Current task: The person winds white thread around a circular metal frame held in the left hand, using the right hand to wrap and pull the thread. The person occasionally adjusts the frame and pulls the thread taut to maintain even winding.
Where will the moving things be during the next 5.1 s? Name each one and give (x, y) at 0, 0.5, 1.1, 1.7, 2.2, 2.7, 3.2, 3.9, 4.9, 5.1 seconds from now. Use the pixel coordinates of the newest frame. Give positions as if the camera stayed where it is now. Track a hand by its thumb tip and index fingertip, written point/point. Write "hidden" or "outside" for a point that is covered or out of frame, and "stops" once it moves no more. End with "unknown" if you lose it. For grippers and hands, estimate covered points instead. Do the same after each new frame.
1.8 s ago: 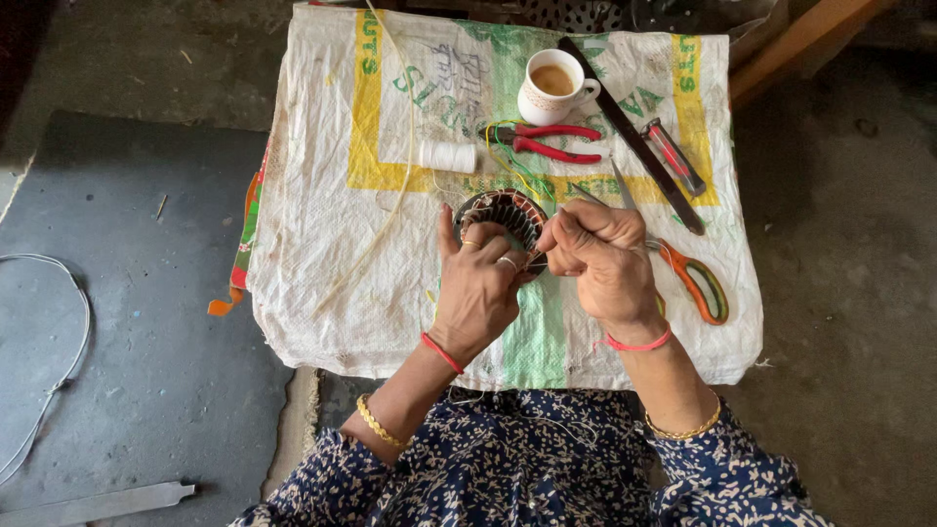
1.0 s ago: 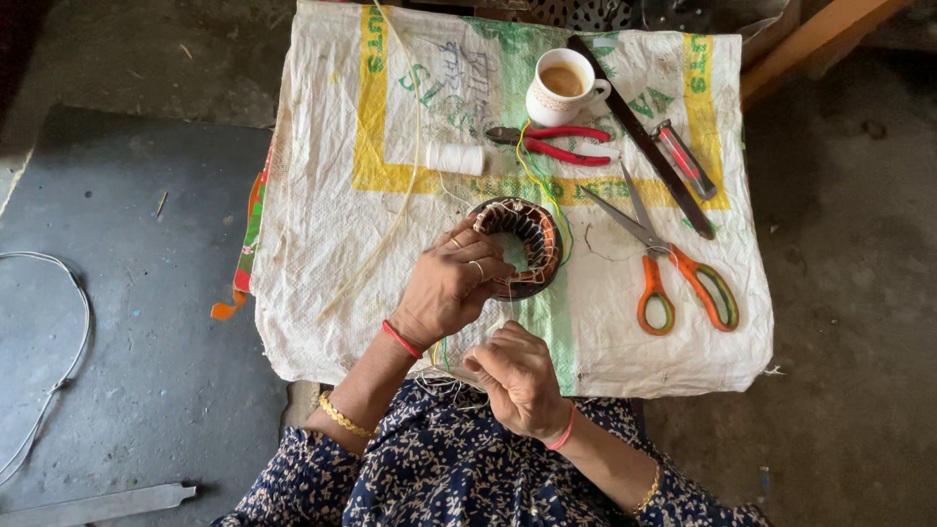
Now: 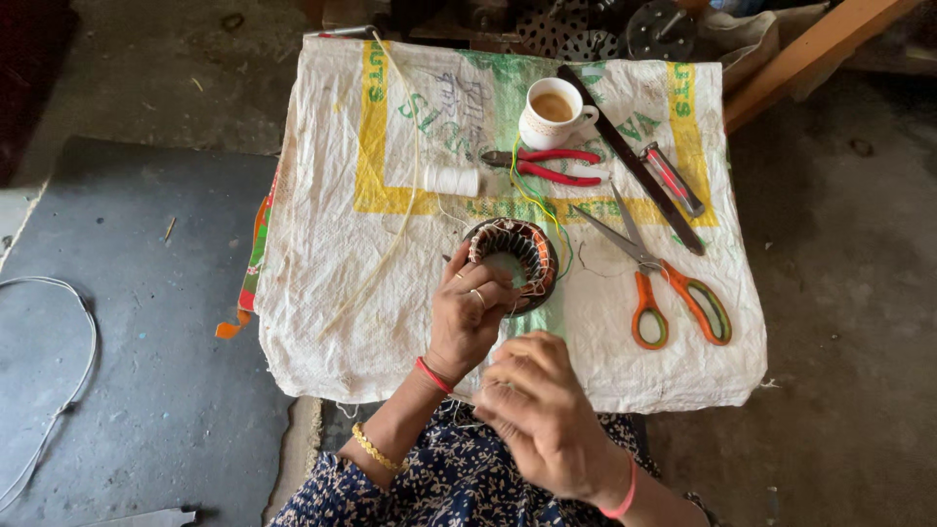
length of white thread: (505, 325) (602, 291) (538, 294) (531, 319) (521, 311) (518, 304) (517, 299) (516, 293) (651, 282) (542, 297)
right hand: (475, 412)/(485, 399) (711, 303)/(711, 305) (581, 268)/(591, 272) (548, 323)/(558, 324) (534, 317)/(542, 319) (524, 302)/(526, 261) (527, 299)/(522, 279) (519, 301)/(517, 279) (819, 263)/(827, 267) (570, 310)/(565, 302)

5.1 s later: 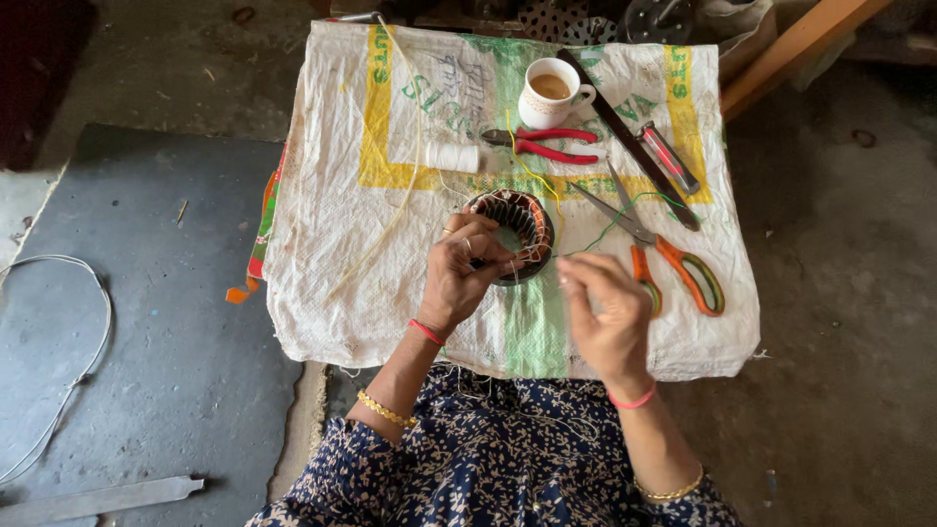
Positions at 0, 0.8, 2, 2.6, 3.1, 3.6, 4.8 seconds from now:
length of white thread: (539, 261) (511, 279) (527, 291) (601, 297) (563, 279) (531, 264) (557, 283)
right hand: (566, 273)/(561, 265) (518, 292)/(524, 285) (545, 305)/(532, 288) (712, 331)/(723, 315) unknown

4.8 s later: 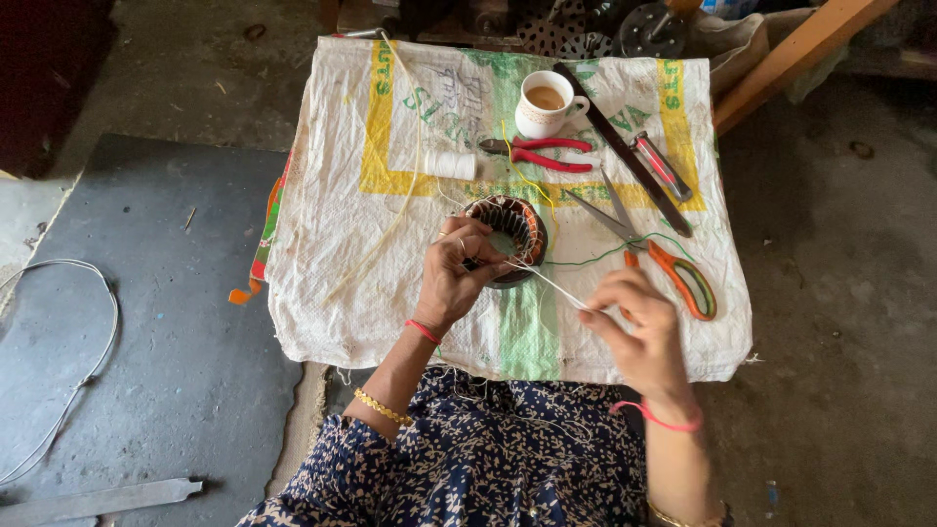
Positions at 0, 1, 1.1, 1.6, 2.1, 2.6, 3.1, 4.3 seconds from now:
length of white thread: (553, 285) (514, 268) (516, 267) (531, 268) (520, 255) (513, 259) (529, 266) (488, 287)
left hand: (510, 269)/(498, 260) (509, 271)/(498, 259) (510, 271)/(498, 261) (513, 270)/(502, 260) (514, 270)/(509, 249) (507, 268)/(508, 255) (516, 267)/(514, 256) (482, 269)/(490, 260)
right hand: (577, 310)/(587, 309) (512, 283)/(526, 282) (520, 279)/(531, 284) (539, 281)/(534, 292) (550, 218)/(539, 236) (518, 262)/(511, 280) (551, 260)/(540, 273) (460, 322)/(452, 320)

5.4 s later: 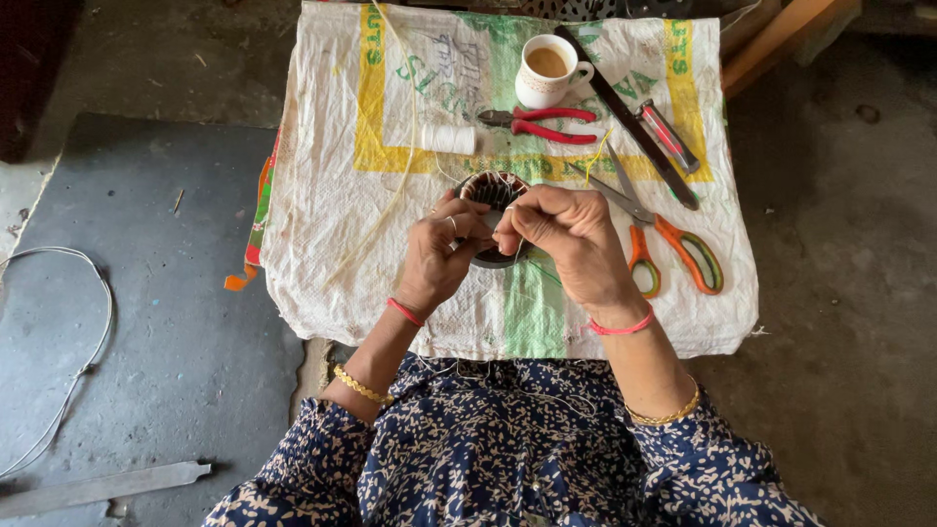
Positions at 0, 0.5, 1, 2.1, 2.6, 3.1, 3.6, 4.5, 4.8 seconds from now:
length of white thread: (517, 249) (515, 229) (513, 229) (514, 227) (511, 229) (541, 255) (651, 265) (510, 251) (507, 245)
right hand: (516, 212)/(505, 230) (608, 203)/(614, 196) (561, 273)/(569, 274) (626, 257)/(635, 249) (593, 261)/(603, 256) (580, 256)/(582, 251) (744, 263)/(754, 254) (513, 270)/(530, 272) (507, 265)/(523, 269)

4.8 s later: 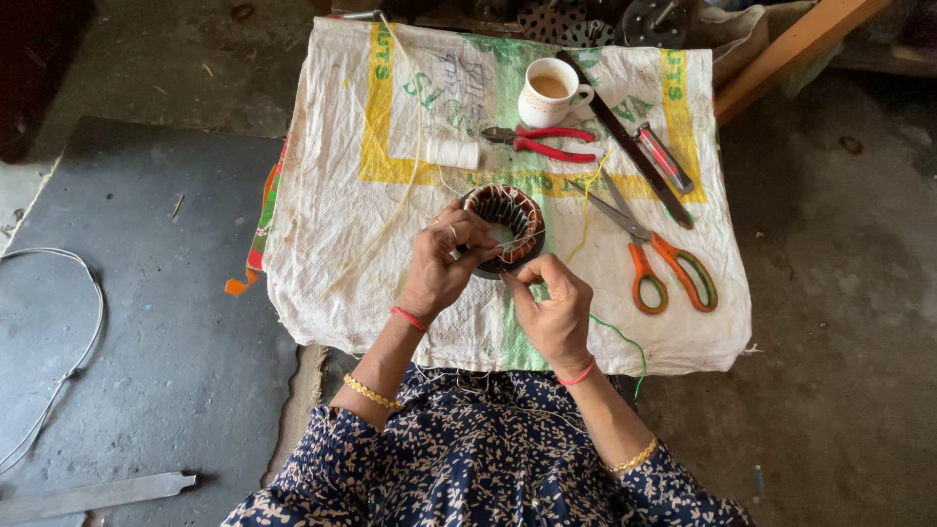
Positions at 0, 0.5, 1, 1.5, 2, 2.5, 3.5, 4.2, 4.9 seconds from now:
length of white thread: (511, 255) (506, 251) hidden hidden hidden (664, 222) (521, 249) (524, 256) (570, 261)
left hand: (493, 253)/(490, 245) (490, 254)/(489, 248) (485, 252)/(488, 249) (496, 257)/(493, 256) (502, 259)/(505, 257) stops
right hand: (510, 275)/(526, 279) (497, 266)/(517, 232) (506, 264)/(499, 234) (510, 266)/(511, 240) (520, 264)/(505, 230) (794, 205)/(840, 184) (529, 255)/(519, 217) (533, 279)/(530, 242) (637, 260)/(621, 250)

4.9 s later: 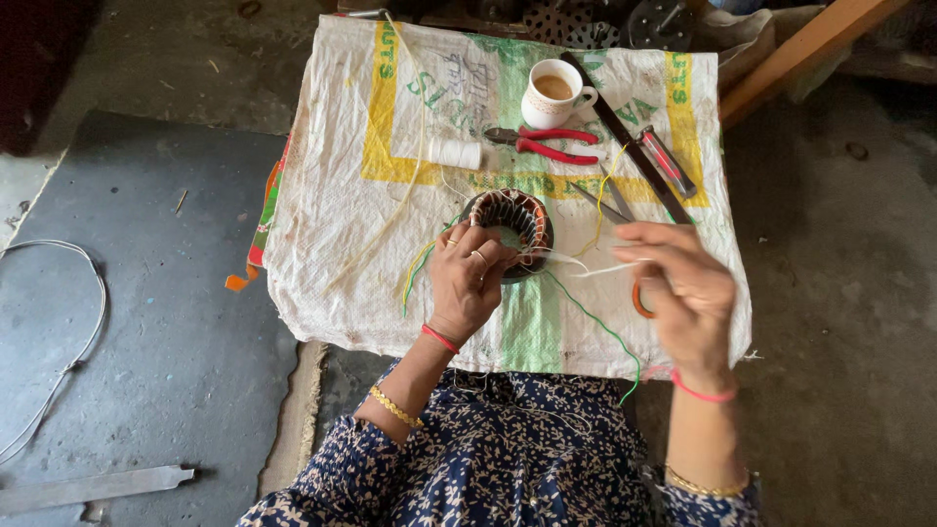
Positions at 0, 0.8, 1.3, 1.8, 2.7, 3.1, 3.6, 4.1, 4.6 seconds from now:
length of white thread: (574, 265) (537, 262) (531, 269) (527, 270) (529, 263) (529, 264) stops
right hand: (641, 266)/(625, 255) (631, 251)/(652, 218) (551, 285)/(549, 279) (535, 299)/(536, 296) (549, 262)/(554, 269) (553, 254)/(556, 247) (558, 255)/(559, 252) (556, 282)/(545, 271) (570, 336)/(546, 319)

